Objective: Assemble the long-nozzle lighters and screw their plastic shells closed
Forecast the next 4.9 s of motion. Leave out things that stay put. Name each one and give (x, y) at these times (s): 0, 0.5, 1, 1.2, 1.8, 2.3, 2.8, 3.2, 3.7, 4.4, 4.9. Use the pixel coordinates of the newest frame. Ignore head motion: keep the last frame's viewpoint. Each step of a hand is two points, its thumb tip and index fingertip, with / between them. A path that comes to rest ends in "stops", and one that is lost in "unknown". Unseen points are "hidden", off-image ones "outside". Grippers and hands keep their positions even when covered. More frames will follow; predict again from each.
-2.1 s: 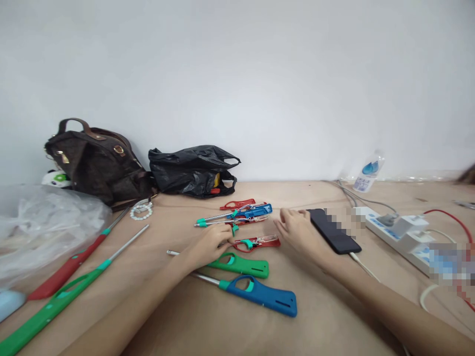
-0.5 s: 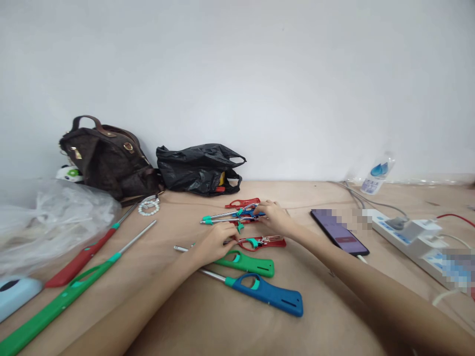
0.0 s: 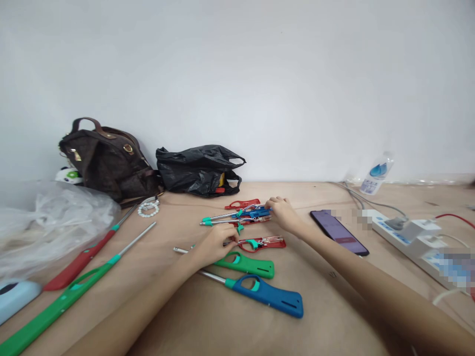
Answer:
red lighter shell cover: (244, 204) (244, 204) (244, 204) (244, 205) (245, 192) (269, 218) (260, 239) (257, 241) (257, 243) stops
left hand: (236, 242)/(237, 246) (235, 241)/(237, 246) (234, 242)/(236, 246) (233, 242)/(234, 246) (232, 243)/(236, 247) (233, 241)/(239, 244) (230, 234)/(236, 238) (232, 236)/(238, 239) (235, 243)/(240, 243) stops
right hand: (273, 212)/(266, 212) (277, 211)/(268, 212) (266, 210)/(262, 211) (261, 200)/(257, 201) (264, 191)/(258, 191) (281, 223)/(278, 225) (271, 239)/(268, 237) (269, 244)/(265, 239) (269, 247)/(262, 238) (268, 244)/(262, 238) (271, 247)/(269, 244)

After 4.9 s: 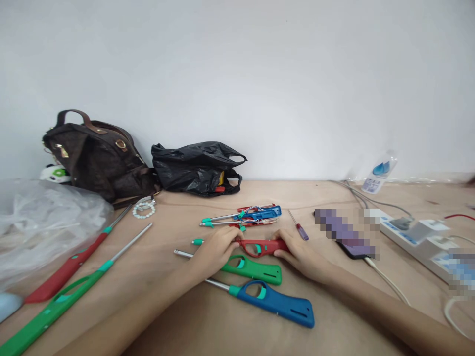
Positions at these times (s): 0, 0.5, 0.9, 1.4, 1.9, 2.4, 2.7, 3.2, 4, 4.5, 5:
red lighter shell cover: (263, 247) (263, 244) (263, 241) (254, 243) (268, 235) (260, 242) (260, 244) (260, 240) (262, 245) (270, 241) (274, 242)
red long-nozzle lighter body: (261, 248) (262, 246) (261, 242) (251, 243) (264, 235) (257, 242) (257, 244) (257, 240) (258, 246) (267, 243) (272, 243)
left hand: (237, 243)/(243, 244) (238, 242)/(246, 243) (236, 239)/(247, 240) (242, 242)/(250, 246) (215, 234)/(218, 224) (255, 243)/(249, 245) (250, 245)/(241, 254) (248, 245)/(242, 249) (233, 246)/(238, 242) (262, 249)/(268, 245) (275, 247)/(278, 244)
right hand: (276, 250)/(273, 246) (275, 247)/(275, 249) (278, 245)/(275, 248) (251, 248)/(249, 242) (265, 240)/(269, 239) (257, 245)/(255, 245) (263, 248)/(261, 249) (264, 241)/(263, 246) (314, 235)/(307, 239) (352, 275)/(347, 279) (304, 240)/(301, 243)

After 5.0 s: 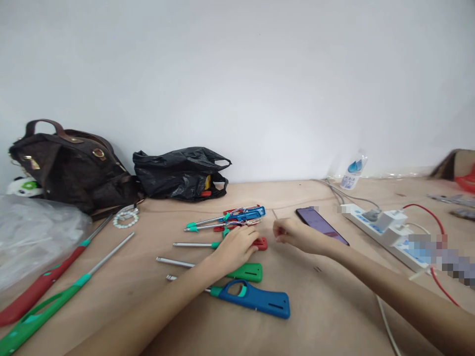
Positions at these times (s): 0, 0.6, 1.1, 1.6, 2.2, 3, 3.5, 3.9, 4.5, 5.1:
small purple-handled screwdriver: hidden hidden hidden (283, 222) (270, 209) (266, 211) (261, 214) (262, 215) (263, 228) (261, 230)
right hand: (283, 238)/(281, 242) (265, 242)/(262, 247) (260, 243)/(263, 239) (287, 223)/(294, 227) (272, 198)/(273, 199) (264, 208)/(265, 208) (259, 217)/(259, 215) (258, 217)/(258, 214) (267, 215)/(267, 219) (264, 217)/(261, 219)

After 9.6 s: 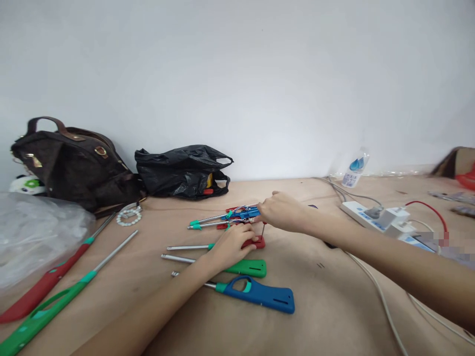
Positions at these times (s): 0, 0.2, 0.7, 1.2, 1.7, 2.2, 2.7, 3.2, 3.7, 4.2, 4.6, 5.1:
red lighter shell cover: (254, 243) (254, 244) (254, 243) (256, 252) (258, 257) (248, 255) stops
red long-nozzle lighter body: (252, 244) (252, 245) (252, 244) (254, 253) (256, 259) (244, 256) stops
small purple-handled screwdriver: (263, 226) (262, 226) (263, 228) (280, 216) hidden hidden hidden hidden hidden hidden hidden (293, 225)
blue lighter shell half: (247, 214) (247, 214) (247, 214) (247, 214) (247, 214) (244, 214) (244, 213) (246, 213) (241, 218) (249, 235) stops
left hand: (256, 247)/(257, 246) (256, 248)/(257, 247) (255, 248)/(257, 245) (259, 256)/(262, 255) (262, 266)/(268, 259) (222, 224)/(226, 222) (221, 226)/(225, 223) (220, 225)/(222, 227) (220, 226)/(223, 225) (220, 226)/(223, 226) (220, 225)/(222, 225) (224, 219)/(227, 222)
right hand: (264, 218)/(265, 217) (265, 217)/(263, 216) (260, 217)/(264, 216) (285, 216)/(288, 215) (262, 209)/(259, 207) (258, 214)/(255, 213) (257, 206)/(255, 209) (266, 207)/(265, 212) (264, 216)/(263, 222) (266, 222)/(262, 223) (261, 225)/(260, 225) (259, 225)/(258, 227)

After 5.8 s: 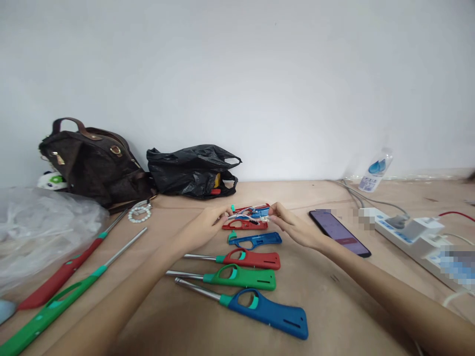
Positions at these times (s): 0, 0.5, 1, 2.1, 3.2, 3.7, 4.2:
lighter mechanism with wires and metal nozzle: (249, 219) (249, 224) (249, 239) (248, 238) stops
left hand: (231, 216)/(233, 221) (230, 227)/(231, 232) (228, 239)/(230, 240) (233, 234)/(234, 238) (225, 240)/(228, 244) (228, 240)/(233, 244) (233, 241)/(236, 244)
right hand: (272, 217)/(272, 219) (270, 218)/(269, 220) (268, 237)/(264, 236) (269, 237)/(265, 241) (267, 238)/(263, 239) (267, 237)/(261, 238) (259, 229)/(254, 230)

